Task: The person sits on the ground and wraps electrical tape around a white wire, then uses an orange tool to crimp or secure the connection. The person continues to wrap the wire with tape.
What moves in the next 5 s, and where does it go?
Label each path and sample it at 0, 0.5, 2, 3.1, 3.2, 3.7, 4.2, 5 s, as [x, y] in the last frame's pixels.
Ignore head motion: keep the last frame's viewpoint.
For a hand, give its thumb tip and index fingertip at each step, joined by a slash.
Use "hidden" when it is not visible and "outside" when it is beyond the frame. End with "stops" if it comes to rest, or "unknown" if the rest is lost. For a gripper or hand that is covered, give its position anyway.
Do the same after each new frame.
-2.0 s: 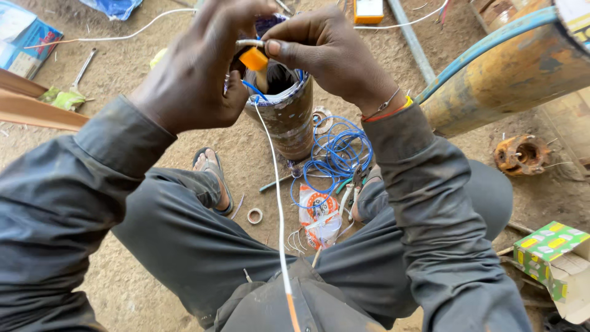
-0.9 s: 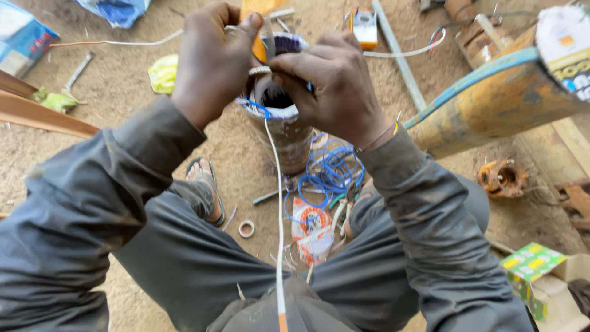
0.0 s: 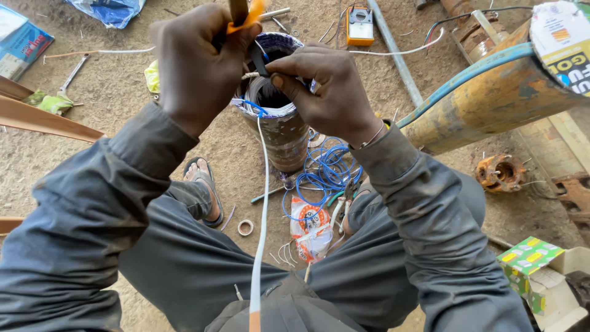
black tape strip with orange backing: [245, 18] [270, 58] [290, 86] [275, 83] [275, 83] [234, 16] [247, 54] [241, 46]
white wire with taped splice: [253, 75] [257, 77] [261, 62] [258, 59] [258, 56] [243, 59] [243, 44] [249, 52]
left hand: [255, 26]/[239, 32] [252, 23]/[246, 61] [252, 88]/[269, 62] [245, 82]/[256, 53] [243, 86]/[257, 55] [233, 29]/[237, 48] [236, 51]/[235, 37] [259, 81]/[250, 81]
right hand: [275, 84]/[271, 73] [273, 80]/[269, 73] [275, 61]/[264, 63] [264, 67]/[257, 63] [265, 68]/[257, 64] [260, 57]/[250, 43] [262, 59]/[253, 46] [266, 36]/[252, 23]

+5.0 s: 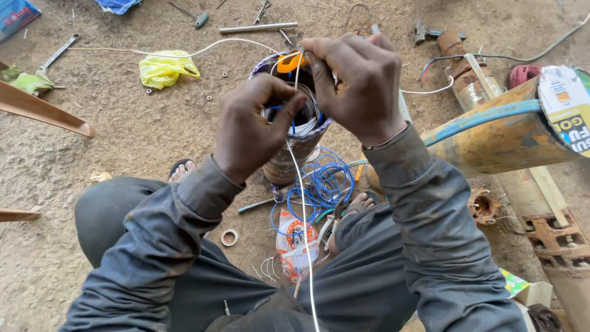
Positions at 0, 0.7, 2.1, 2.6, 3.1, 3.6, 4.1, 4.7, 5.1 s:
black tape strip with orange backing: [291, 63] [299, 92] [298, 139] [294, 122] [295, 117] [302, 132] [306, 153] [250, 77] [272, 64]
white wire with taped splice: [298, 70] [285, 74] [295, 112] [292, 96] [290, 92] [277, 88] [276, 104] [272, 86] [276, 82]
left hand: [301, 98]/[292, 96] [299, 95]/[294, 66] [282, 132]/[299, 106] [277, 107]/[286, 92] [277, 116]/[280, 90] [281, 121]/[291, 98] [277, 133]/[294, 121] [255, 87]/[248, 89] [268, 91]/[262, 55]
right hand: [317, 58]/[308, 45] [306, 78]/[299, 73] [314, 130]/[311, 135] [325, 112]/[307, 108] [320, 100]/[306, 102] [313, 92]/[282, 97] [306, 113]/[269, 109] [287, 106]/[275, 85] [289, 108]/[279, 83]

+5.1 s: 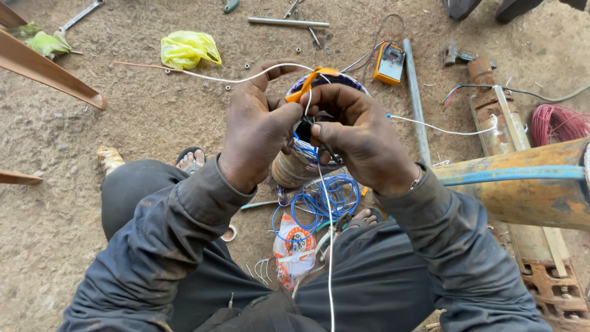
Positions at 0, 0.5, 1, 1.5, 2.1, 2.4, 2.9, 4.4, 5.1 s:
black tape strip with orange backing: [306, 85] [328, 85] [323, 146] [328, 140] [334, 151] [336, 134] [355, 74] [336, 168] [306, 94]
white wire with taped splice: [308, 103] [315, 107] [325, 117] [327, 111] [320, 112] [337, 113] [327, 114] [321, 128] [322, 106]
left hand: [299, 110]/[298, 74] [309, 117]/[318, 90] [311, 130]/[325, 89] [323, 173]/[308, 156] [318, 145]/[333, 129] [320, 116]/[327, 107] [329, 95]/[335, 94] [321, 165]/[328, 145] [310, 112]/[314, 89]
right hand: [319, 131]/[312, 105] [322, 125]/[317, 112] [339, 131]/[329, 127] [344, 126]/[334, 123] [341, 132]/[330, 127] [335, 124]/[341, 112] [330, 126]/[331, 112] [338, 136]/[312, 127] [327, 123]/[322, 104]

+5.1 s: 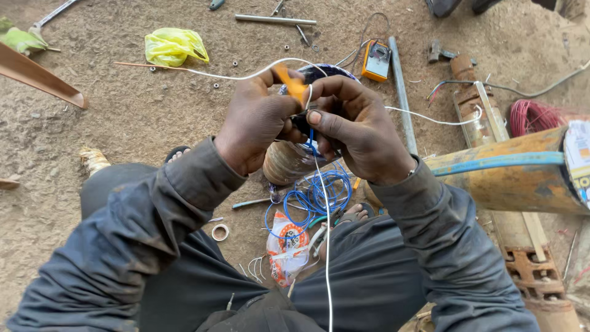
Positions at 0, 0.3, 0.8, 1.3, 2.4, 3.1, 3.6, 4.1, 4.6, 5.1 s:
black tape strip with orange backing: [292, 85] [314, 101] [318, 141] [335, 149] [331, 126] [332, 124] [329, 125] [340, 139] [324, 64] [332, 117]
white wire with taped splice: [309, 98] [314, 101] [326, 119] [335, 128] [334, 106] [337, 101] [342, 83] [338, 98] [323, 103] [334, 94]
left hand: [296, 103]/[301, 80] [302, 103]/[292, 62] [323, 136]/[357, 64] [328, 140]/[358, 113] [317, 108]/[311, 66] [322, 111]/[336, 88] [319, 111]/[340, 84] [323, 128]/[340, 110] [329, 81]/[326, 81] [334, 103]/[338, 83]
right hand: [314, 114]/[309, 95] [323, 113]/[319, 99] [343, 141]/[332, 125] [349, 139]/[343, 120] [346, 107]/[340, 103] [347, 102]/[340, 100] [346, 96]/[334, 95] [345, 98]/[335, 101] [341, 102]/[347, 99] [350, 96]/[348, 88]

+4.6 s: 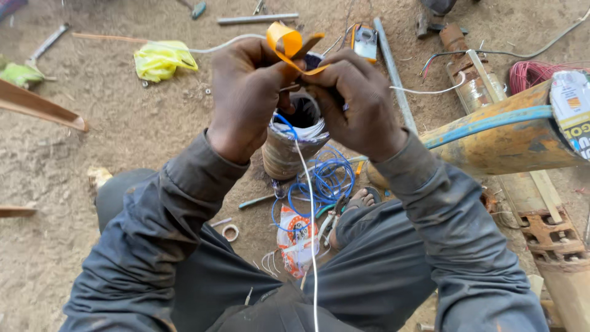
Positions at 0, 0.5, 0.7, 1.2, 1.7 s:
black tape strip with orange backing: [289, 46] [305, 99] [304, 93] [311, 110] [286, 76]
white wire with taped splice: [293, 87] [303, 76] [302, 73] [307, 79] [299, 65]
left hand: [298, 63]/[296, 64] [304, 84]/[305, 63] [296, 78]/[300, 67] [285, 98]/[307, 76] [284, 66]/[299, 63]
right hand: [312, 82]/[316, 78] [320, 75]/[316, 67] [317, 72]/[313, 65] [313, 80]/[303, 84] [308, 79]/[304, 65]

